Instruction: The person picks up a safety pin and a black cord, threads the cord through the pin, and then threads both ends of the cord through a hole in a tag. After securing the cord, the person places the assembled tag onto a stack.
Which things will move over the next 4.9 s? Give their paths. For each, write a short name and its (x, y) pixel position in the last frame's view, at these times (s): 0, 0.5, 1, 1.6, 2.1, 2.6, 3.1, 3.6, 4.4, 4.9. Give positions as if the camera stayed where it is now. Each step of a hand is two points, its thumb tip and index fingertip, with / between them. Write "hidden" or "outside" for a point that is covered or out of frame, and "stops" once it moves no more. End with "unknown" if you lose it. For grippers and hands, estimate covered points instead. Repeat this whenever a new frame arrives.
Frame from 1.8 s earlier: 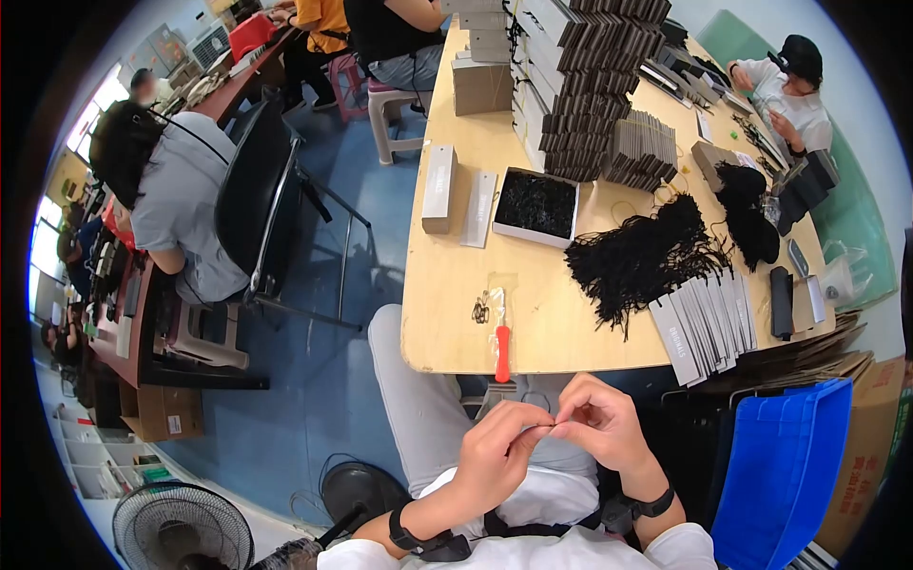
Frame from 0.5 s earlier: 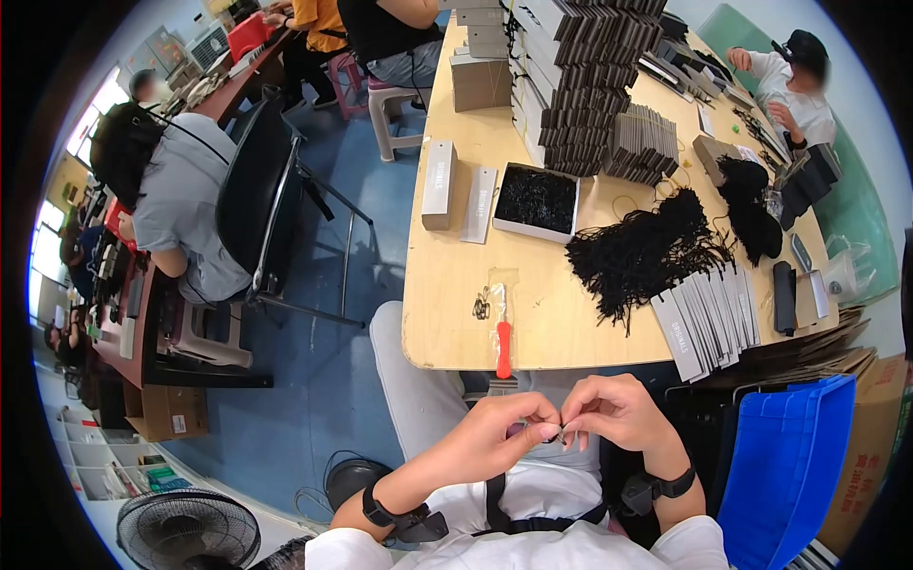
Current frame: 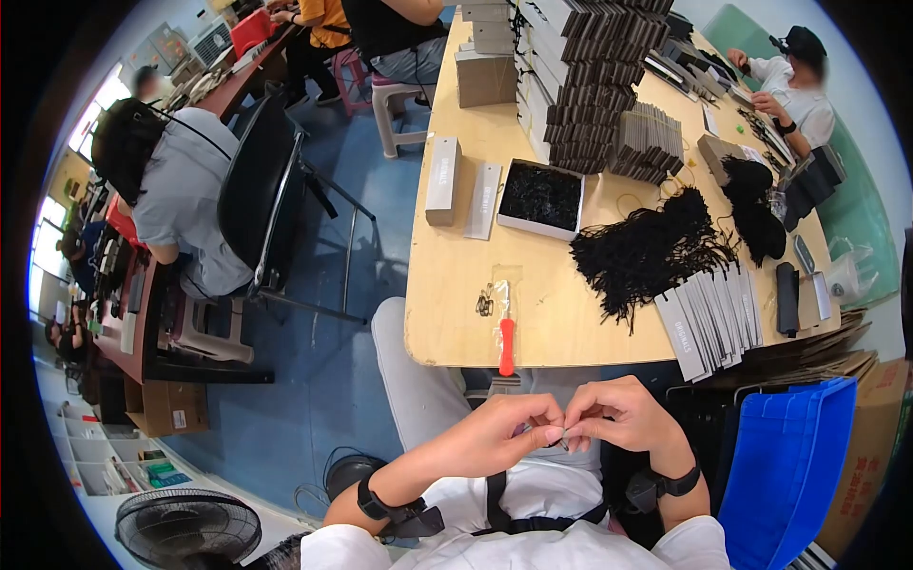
black cord with safety pin: (562, 433) (548, 424) (551, 409) (555, 425) (555, 426) (554, 431) (555, 438) (555, 434) (549, 434) (543, 424)
left hand: (560, 432)/(555, 433) (559, 424)/(558, 420) (557, 420)/(556, 403) (556, 433)/(563, 428) (552, 436)/(555, 430) (551, 439)/(556, 433) (555, 449)/(560, 443) (552, 449)/(559, 435) (551, 448)/(556, 439) (552, 436)/(556, 421)
right hand: (571, 431)/(569, 424) (574, 420)/(577, 416) (567, 411)/(572, 404) (580, 419)/(572, 414) (571, 431)/(571, 417) (568, 433)/(575, 422) (570, 446)/(574, 432) (577, 434)/(577, 423) (576, 441)/(574, 429) (568, 432)/(569, 416)

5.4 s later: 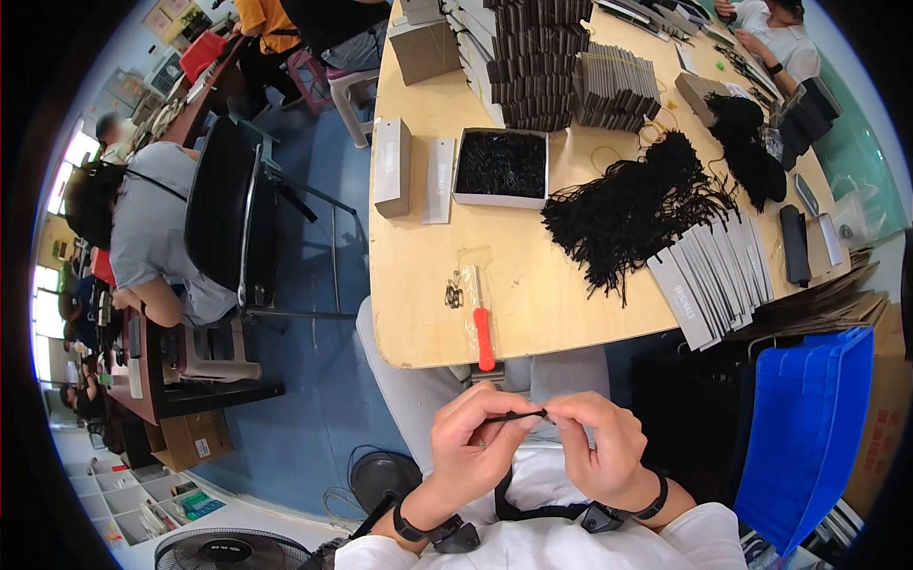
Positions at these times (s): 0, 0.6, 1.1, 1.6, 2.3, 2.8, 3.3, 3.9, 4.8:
black cord with safety pin: (528, 415) (523, 410) (530, 406) (527, 406) (529, 410) (539, 417) (551, 416) (557, 421) (531, 427)
left hand: (534, 420)/(525, 413) (530, 421)/(527, 410) (534, 412)/(529, 402) (536, 409)/(539, 403) (542, 409)/(542, 404) (547, 417)/(546, 411) (544, 420)/(549, 414) (542, 418)/(539, 405) (470, 430)/(463, 419)
right hand: (550, 412)/(556, 403) (547, 411)/(542, 413) (553, 407)/(557, 398) (561, 408)/(561, 400) (570, 413)/(562, 392) (575, 414)/(569, 397) (565, 412)/(567, 405) (564, 424)/(565, 413) (583, 428)/(582, 423)

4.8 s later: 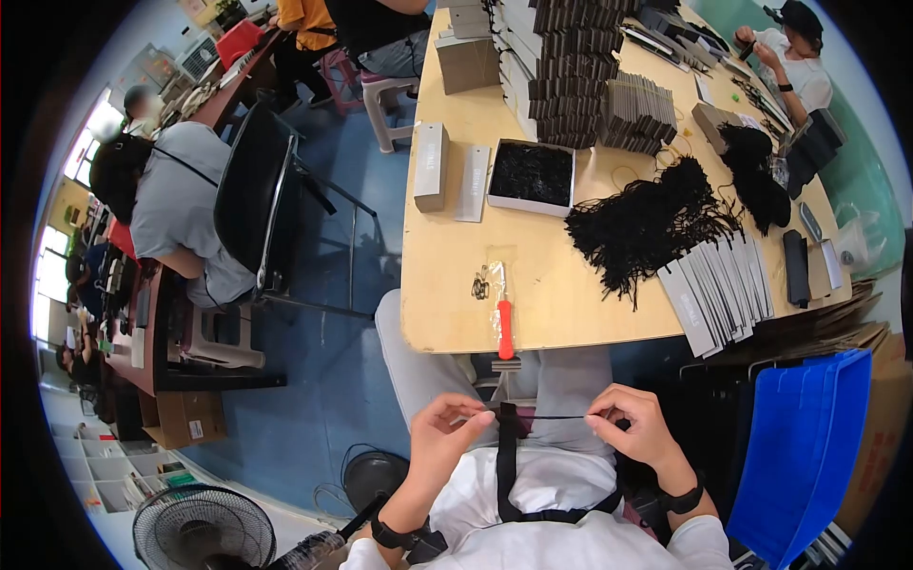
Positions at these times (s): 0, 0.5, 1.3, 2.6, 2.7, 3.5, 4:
black cord with safety pin: (544, 416) (550, 406) (529, 381) (526, 391) (527, 392) (552, 427) (556, 434)
left hand: (485, 416)/(480, 405) (474, 411)/(480, 397) (489, 379)/(496, 375) (507, 402)/(499, 400) (509, 402)/(500, 400) (534, 436)/(528, 426) (549, 441)/(548, 433)
right hand: (592, 420)/(592, 415) (605, 409)/(606, 407) (545, 385)/(547, 384) (546, 389)/(547, 388) (547, 389)/(547, 389) (570, 434)/(572, 426) (564, 436)/(570, 434)

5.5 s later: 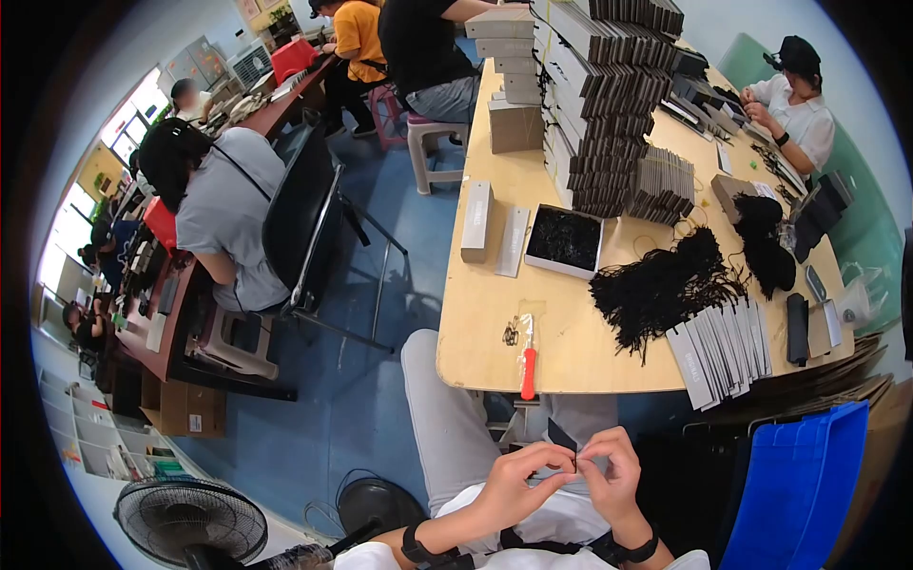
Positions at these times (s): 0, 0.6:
right hand: (574, 461)/(584, 457) (580, 459)/(585, 433)

